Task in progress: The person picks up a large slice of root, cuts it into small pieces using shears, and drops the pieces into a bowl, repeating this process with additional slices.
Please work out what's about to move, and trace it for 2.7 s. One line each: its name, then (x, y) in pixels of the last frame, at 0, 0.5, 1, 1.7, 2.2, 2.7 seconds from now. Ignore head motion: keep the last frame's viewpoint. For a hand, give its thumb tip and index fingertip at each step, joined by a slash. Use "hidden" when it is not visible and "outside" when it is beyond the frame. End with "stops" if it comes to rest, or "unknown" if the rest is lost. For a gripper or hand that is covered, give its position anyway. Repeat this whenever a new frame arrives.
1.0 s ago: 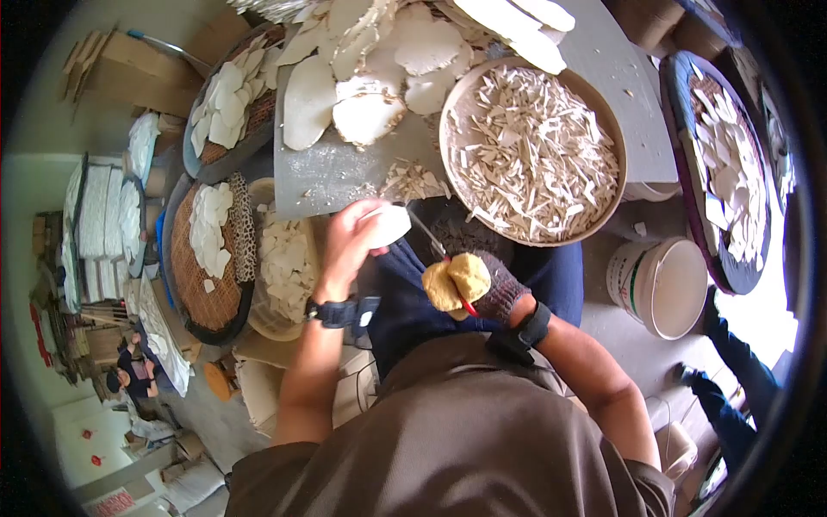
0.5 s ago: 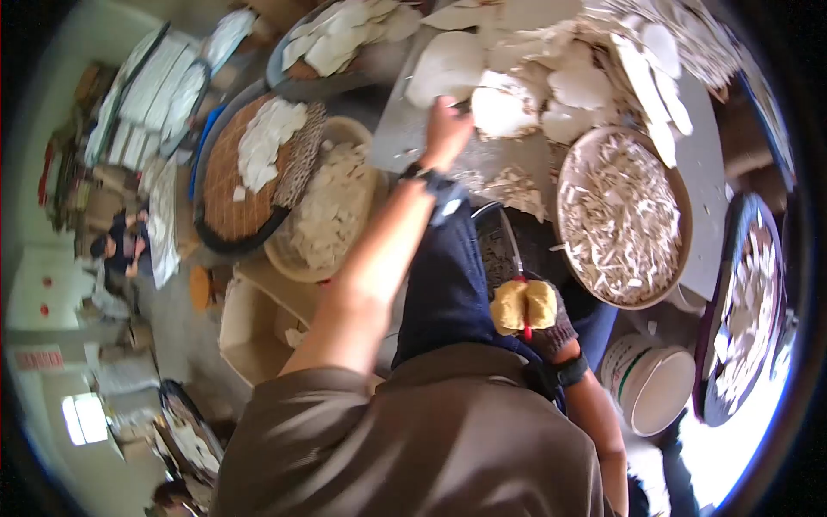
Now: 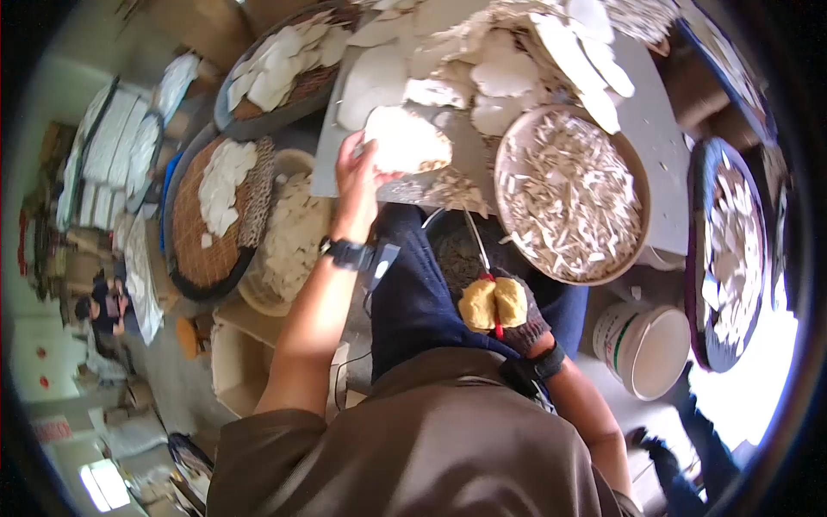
shears with yellow padded handles: (490, 282) (503, 277) (509, 279) (492, 274) (493, 269) (492, 267)
large white root slice with brown edge: (404, 140) (477, 208) (483, 211) (482, 217) (475, 235) (472, 239)
left hand: (383, 143)/(375, 129) (452, 208)/(442, 174) (471, 218)/(455, 176) (475, 228)/(459, 183) (466, 240)/(458, 198) (466, 240)/(469, 195)
right hand: (483, 301)/(480, 295) (489, 294)/(482, 279) (495, 297)/(489, 283) (474, 292)/(472, 278) stops

